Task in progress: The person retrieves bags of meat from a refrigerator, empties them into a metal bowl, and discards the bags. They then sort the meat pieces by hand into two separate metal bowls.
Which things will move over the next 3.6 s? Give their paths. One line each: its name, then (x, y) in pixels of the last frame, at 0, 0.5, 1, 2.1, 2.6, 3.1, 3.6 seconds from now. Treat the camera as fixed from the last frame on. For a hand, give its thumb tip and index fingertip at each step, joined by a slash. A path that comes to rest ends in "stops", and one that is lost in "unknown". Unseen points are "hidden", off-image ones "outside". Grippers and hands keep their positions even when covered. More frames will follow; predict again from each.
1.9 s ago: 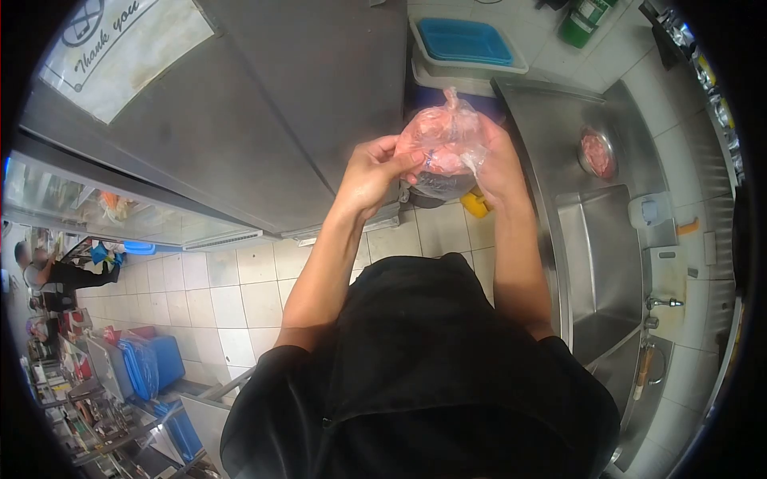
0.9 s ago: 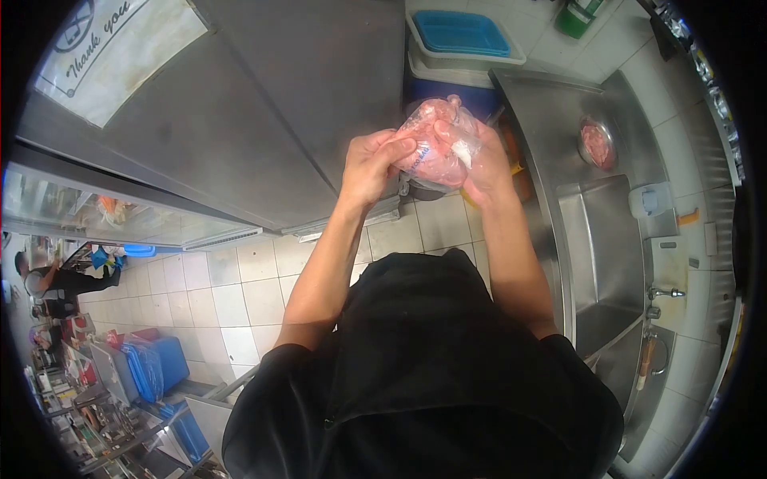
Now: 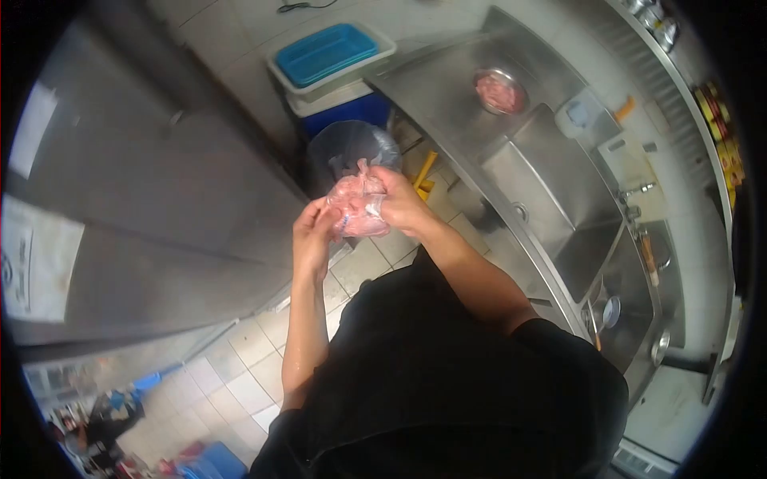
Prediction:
clear plastic bag of raw meat: (357, 205) (423, 105) (414, 96) stops
left hand: (336, 211)/(338, 201) (449, 138)/(448, 135) (500, 95)/(506, 83) (511, 96)/(507, 92) (531, 104)/(531, 104) (518, 101)/(513, 96) (555, 146)/(550, 132)
right hand: (357, 198)/(357, 180) (469, 105)/(470, 98) (517, 111)/(517, 115) (506, 120)/(505, 125) (551, 233)/(543, 240) (544, 337)/(528, 334) (512, 419)/(500, 419)

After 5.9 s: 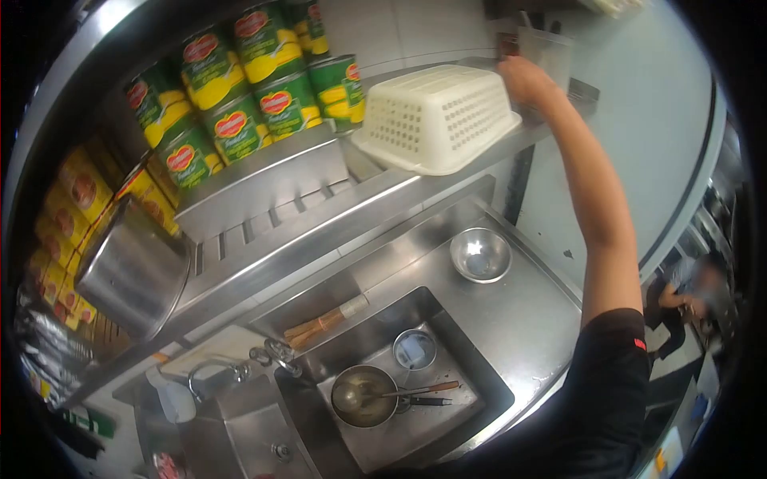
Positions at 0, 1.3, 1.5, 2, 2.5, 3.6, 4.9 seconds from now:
shiny metal bowl: (481, 255) (561, 268) (499, 333) (327, 452) (278, 454) (258, 473) (260, 471)
raw meat piece: hidden hidden hidden (148, 471) (152, 478) outside outside
left hand: (269, 474)/(270, 475) outside outside (142, 468)/(142, 461) (145, 475)/(148, 471) (156, 466)/(157, 462) (172, 457)/(171, 456)
right hand: (508, 80)/(506, 82) (533, 373)/(533, 372) (454, 421)/(461, 408) outside outside outside outside

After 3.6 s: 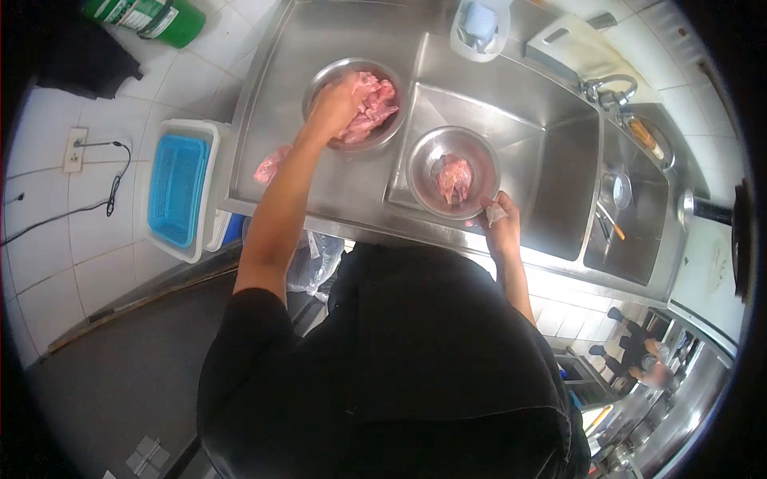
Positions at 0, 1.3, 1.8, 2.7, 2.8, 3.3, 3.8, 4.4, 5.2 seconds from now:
shiny metal bowl: (453, 172) (466, 175) (459, 173) (466, 178) (465, 177) (471, 174) (478, 173) (478, 177) (484, 176)
raw meat piece: (453, 178) (466, 189) (459, 188) (464, 190) (462, 190) hidden hidden hidden hidden
raw meat piece: hidden (377, 81) (453, 152) (453, 152) (453, 152) (456, 142) (471, 144) (474, 147) (479, 147)
raw meat piece: hidden hidden hidden (331, 91) (333, 91) (466, 179) (474, 175) (476, 178) (481, 178)
left hand: (373, 94)/(369, 86) (393, 91)/(382, 87) (428, 121)/(422, 121) (323, 78)/(322, 76) (327, 74)/(326, 68) (443, 132)/(439, 129) (336, 101)/(333, 99) (340, 94)/(334, 90) (345, 78)/(334, 78)
right hand: (487, 197)/(481, 200) (504, 200)/(496, 202) (499, 197)/(492, 200) (501, 204)/(494, 204) (501, 203)/(494, 202) (501, 198)/(494, 198) (509, 200)/(502, 200) (510, 204)/(503, 204) (516, 203)/(510, 203)

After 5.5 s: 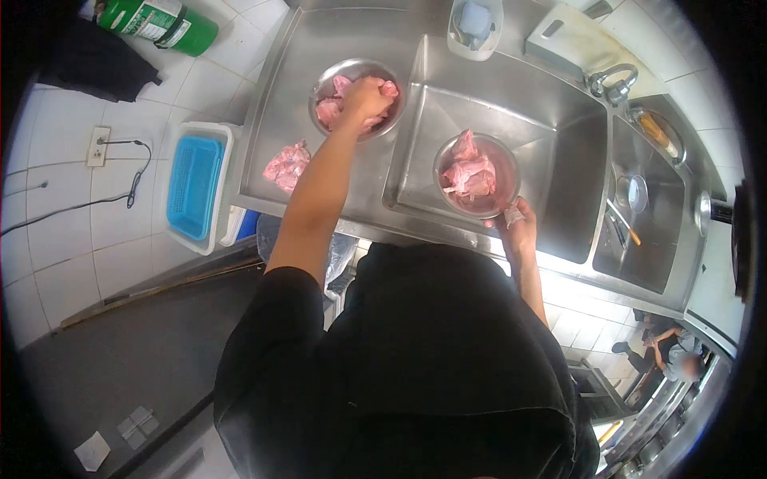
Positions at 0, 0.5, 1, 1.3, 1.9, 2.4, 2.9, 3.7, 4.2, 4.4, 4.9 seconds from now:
raw meat piece: (466, 145) (460, 135) (466, 130) (464, 135) (450, 140) (462, 140) (461, 142) (456, 147) hidden hidden hidden
raw meat piece: (469, 175) (463, 167) (467, 162) (465, 166) (450, 168) (459, 169) hidden hidden hidden hidden hidden
raw meat piece: (387, 90) (433, 120) (499, 175) (497, 179) (486, 181) (494, 183) (495, 184) (494, 186) hidden hidden hidden
raw meat piece: hidden hidden hidden hidden (354, 90) (380, 89) (489, 156) (489, 161) hidden hidden hidden
left hand: (392, 97)/(384, 87) (438, 127)/(439, 123) (376, 107)/(371, 95) (382, 104)/(374, 95) (388, 113)/(387, 110) (379, 79)/(370, 77) (358, 86)/(355, 84) (384, 82)/(373, 84) (471, 152)/(479, 141) (476, 157)/(481, 144) (376, 98)/(367, 97)

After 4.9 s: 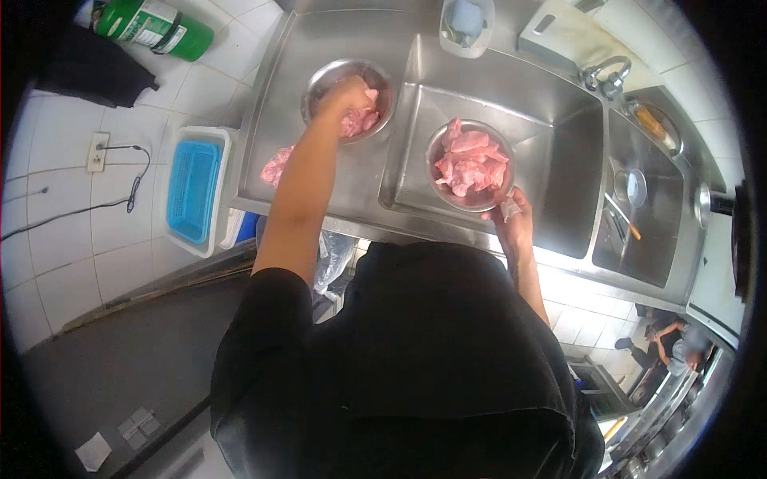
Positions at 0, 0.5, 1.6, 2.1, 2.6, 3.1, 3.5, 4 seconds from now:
shiny metal bowl: (470, 165) (470, 166) (472, 166) (470, 165) (468, 166) (466, 171) (467, 172) (429, 168)
raw meat piece: (368, 97) (431, 118) (452, 140) (450, 141) (447, 144) (444, 147) (444, 147) hidden
raw meat piece: hidden hidden hidden (378, 124) (419, 157) (465, 199) (464, 201) hidden
left hand: (371, 97)/(363, 97) (433, 116)/(438, 108) (375, 118)/(373, 118) (387, 125)/(374, 120) (444, 146)/(452, 138) (370, 108)/(364, 108) (383, 98)/(380, 100) (446, 176)/(448, 154)
right hand: (500, 191)/(496, 192) (501, 194)/(496, 195) (503, 194)/(498, 194) (501, 192)/(499, 194) (497, 192)/(495, 195) (497, 195)/(496, 200) (498, 198)/(496, 203) (466, 191)/(460, 190)

